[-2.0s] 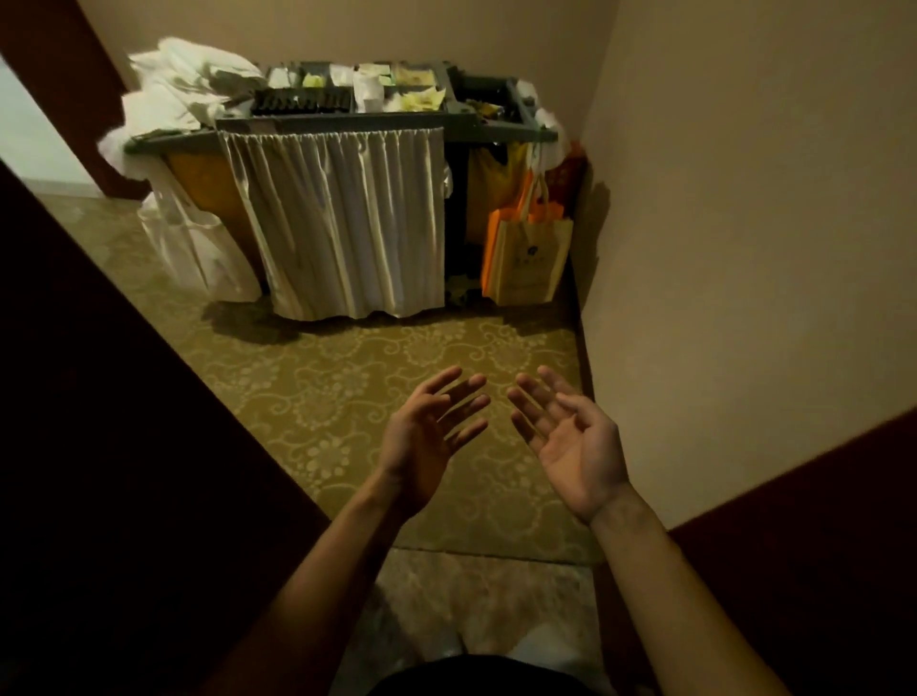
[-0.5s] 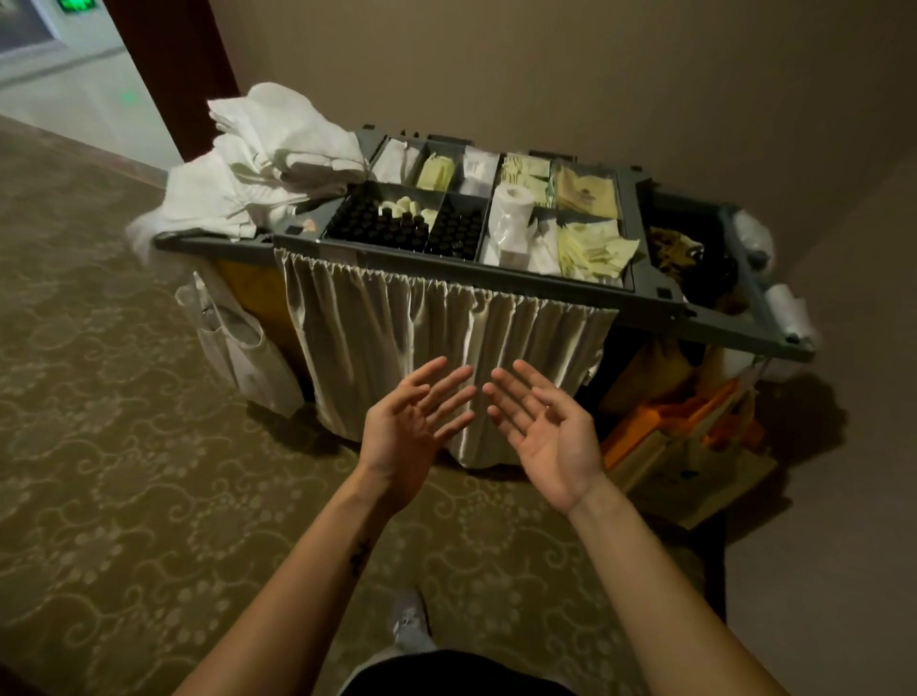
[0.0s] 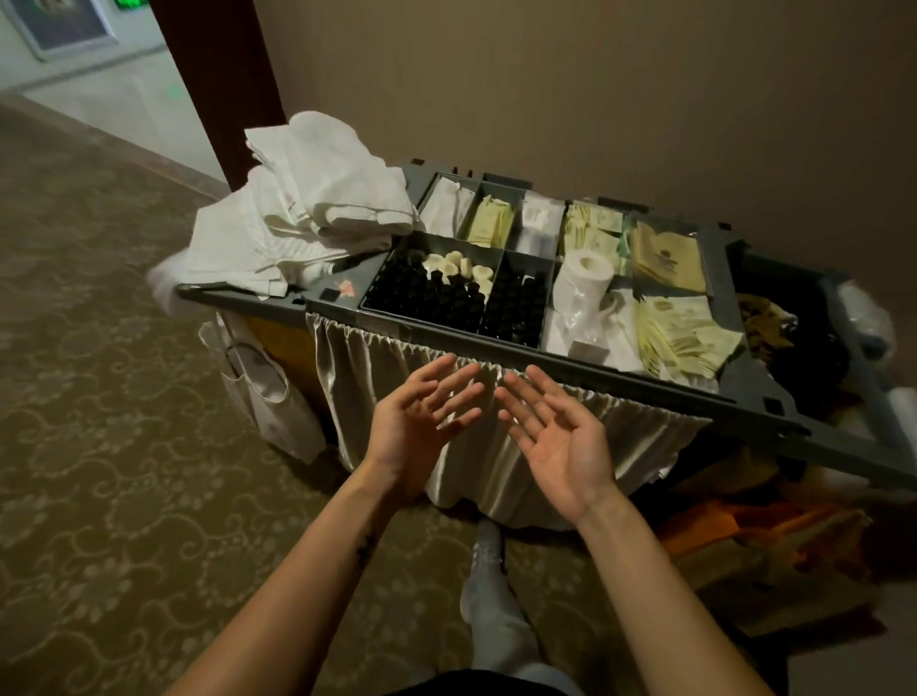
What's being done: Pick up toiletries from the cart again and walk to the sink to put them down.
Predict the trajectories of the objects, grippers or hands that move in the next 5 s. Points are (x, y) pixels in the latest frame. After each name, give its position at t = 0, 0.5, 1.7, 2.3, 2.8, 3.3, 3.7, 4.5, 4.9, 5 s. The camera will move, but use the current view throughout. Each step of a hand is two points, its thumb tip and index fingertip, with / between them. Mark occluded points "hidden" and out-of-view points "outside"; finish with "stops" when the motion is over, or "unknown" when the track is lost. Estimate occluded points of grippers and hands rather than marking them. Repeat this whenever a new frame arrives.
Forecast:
pale green toiletry packet: hidden hidden (476, 204) (427, 169) (410, 170) (408, 171) (410, 172) (528, 259) (640, 411) (684, 484)
long white toiletry packet: hidden hidden hidden hidden (440, 195) (453, 191) (468, 194) (594, 266) (718, 474) (772, 576)
left hand: (436, 386)/(456, 360) (448, 236)/(456, 226) (441, 198)/(453, 192) (423, 163)/(432, 162) (410, 154)/(417, 145) (402, 146)/(419, 146) (410, 148)/(429, 150) (554, 233)/(572, 249) (685, 383)/(707, 420) (729, 446)/(754, 493)
right hand: (544, 393)/(526, 370) (521, 235)/(506, 223) (468, 227)/(471, 215) (430, 183)/(429, 172) (433, 204)/(448, 196) (450, 197)/(455, 192) (470, 186)/(467, 188) (624, 267)/(605, 254) (779, 505)/(762, 471) (844, 616)/(822, 564)

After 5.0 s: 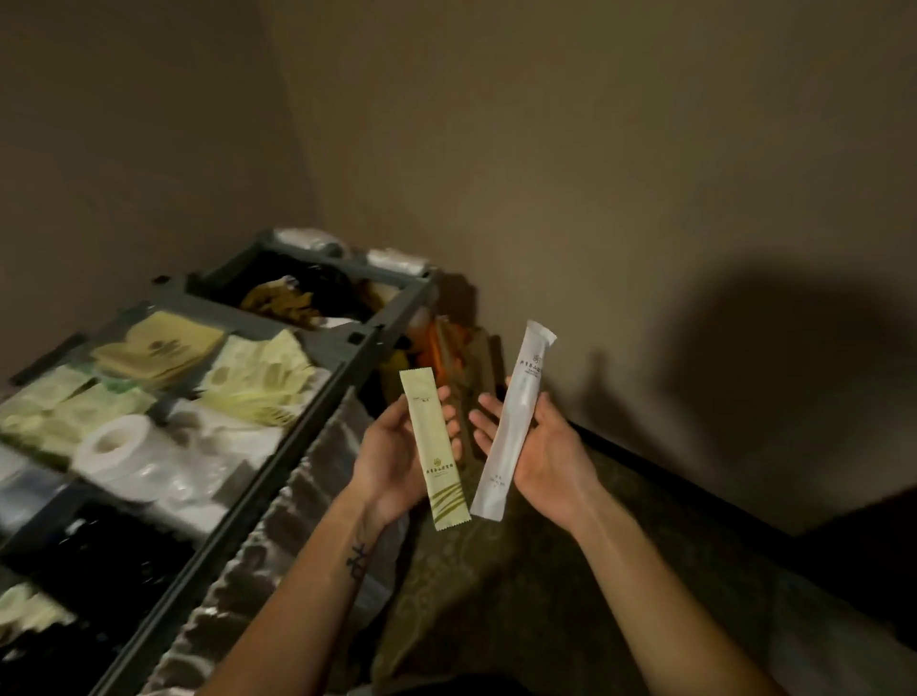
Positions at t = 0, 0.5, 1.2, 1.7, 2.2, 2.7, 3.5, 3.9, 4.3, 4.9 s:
pale green toiletry packet: (434, 448) (765, 475) outside outside hidden hidden hidden hidden hidden hidden
long white toiletry packet: (513, 420) (883, 509) outside outside hidden hidden hidden hidden hidden hidden
left hand: (414, 398)/(454, 399) (790, 427)/(824, 453) outside outside unknown
right hand: (542, 393)/(509, 385) outside/(898, 492) outside outside unknown

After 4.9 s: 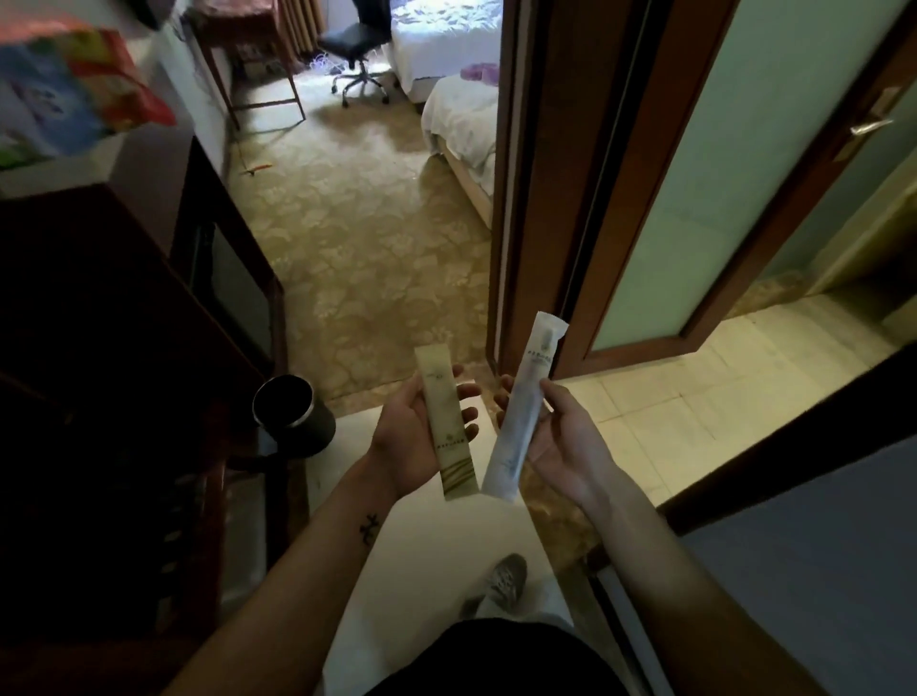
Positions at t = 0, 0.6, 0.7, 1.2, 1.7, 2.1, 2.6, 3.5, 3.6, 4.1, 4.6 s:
pale green toiletry packet: (446, 420) (582, 259) (607, 246) (715, 184) (835, 175) outside outside outside outside outside outside
long white toiletry packet: (524, 405) (643, 267) (666, 259) (765, 200) (883, 196) outside outside outside outside outside outside
left hand: (435, 359)/(474, 365) (580, 220)/(608, 232) (606, 210)/(631, 224) (729, 156)/(750, 169) (851, 149)/(873, 165) outside outside outside outside outside outside
right hand: (542, 373)/(509, 378) (668, 255)/(642, 248) (686, 247)/(662, 243) (787, 195)/(770, 187) (904, 194)/(886, 187) outside outside outside outside outside outside

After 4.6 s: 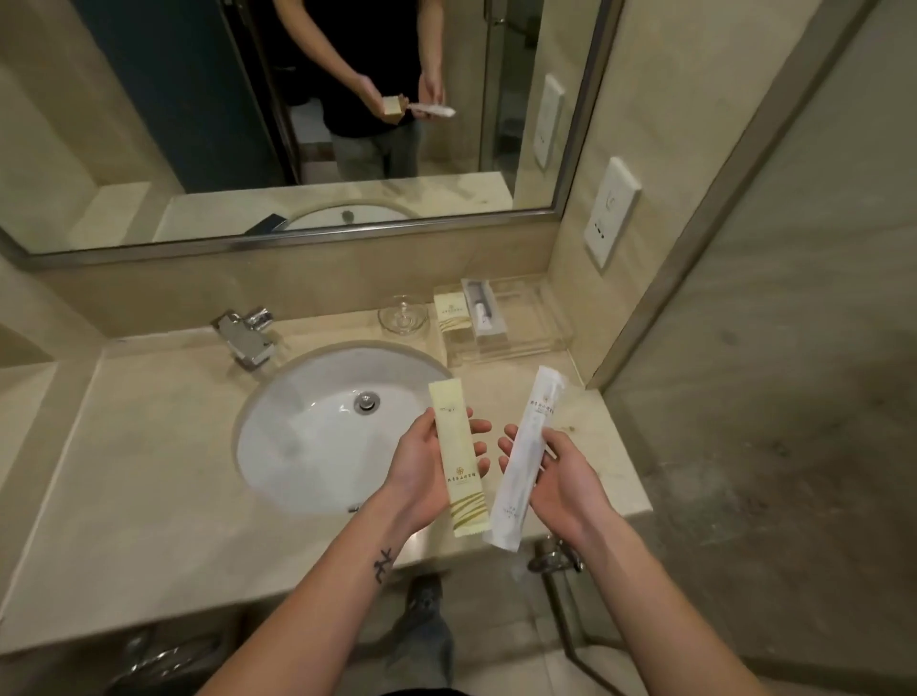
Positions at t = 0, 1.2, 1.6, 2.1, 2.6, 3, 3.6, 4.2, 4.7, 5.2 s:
pale green toiletry packet: (460, 456) (479, 306) (480, 304) (490, 306) (517, 290) (528, 295) (528, 298) (524, 299) stops
long white toiletry packet: (524, 458) (518, 299) (513, 302) (510, 305) (515, 312) (514, 298) (512, 304) (511, 308) stops
left hand: (448, 403)/(478, 414) (478, 298)/(481, 290) (477, 299)/(477, 293) (485, 301)/(489, 294) (510, 283)/(506, 279) (497, 290)/(503, 287) (524, 322)/(517, 301) (528, 329)/(517, 303) (528, 329)/(520, 302) (510, 324)/(504, 301)
right hand: (537, 427)/(510, 428) (519, 293)/(515, 290) (515, 294)/(513, 293) (523, 299)/(519, 292) (528, 293)/(524, 287) (540, 300)/(534, 292) (538, 320)/(530, 303) stops

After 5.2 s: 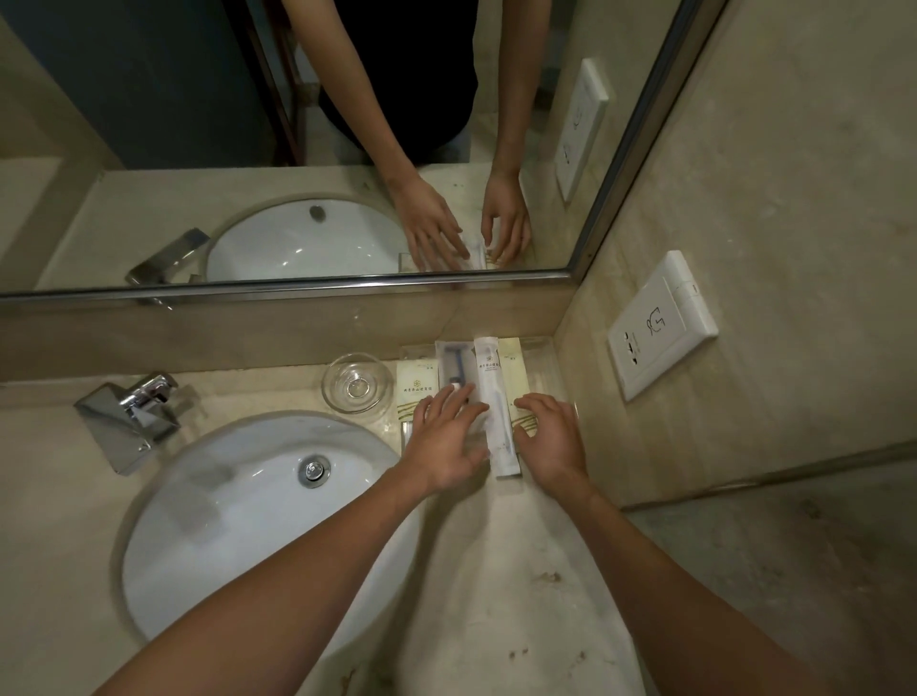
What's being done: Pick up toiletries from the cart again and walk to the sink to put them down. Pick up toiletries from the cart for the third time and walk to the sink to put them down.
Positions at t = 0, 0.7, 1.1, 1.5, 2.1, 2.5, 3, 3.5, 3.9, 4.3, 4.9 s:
left hand: (486, 450)/(483, 405) (444, 513)/(467, 470) outside/(576, 678) outside unknown
right hand: (520, 433)/(516, 404) (480, 520)/(491, 483) outside outside unknown

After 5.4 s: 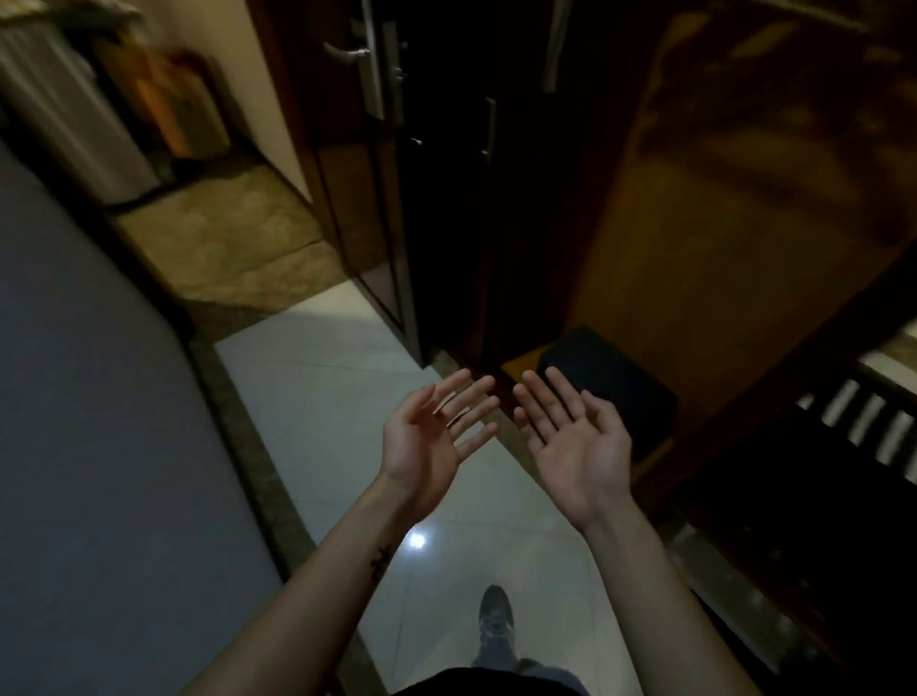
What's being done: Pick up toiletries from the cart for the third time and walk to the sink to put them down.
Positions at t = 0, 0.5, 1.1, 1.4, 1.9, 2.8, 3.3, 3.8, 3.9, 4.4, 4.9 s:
left hand: (435, 379)/(470, 371) (321, 257)/(351, 250) (189, 140)/(220, 137) (160, 120)/(186, 119) (116, 63)/(136, 64) (38, 6)/(57, 8) outside outside outside outside outside
right hand: (570, 384)/(538, 365) (427, 235)/(401, 235) (272, 119)/(255, 123) (237, 99)/(222, 103) (178, 47)/(161, 50) (104, 4)/(94, 9) outside outside outside outside outside

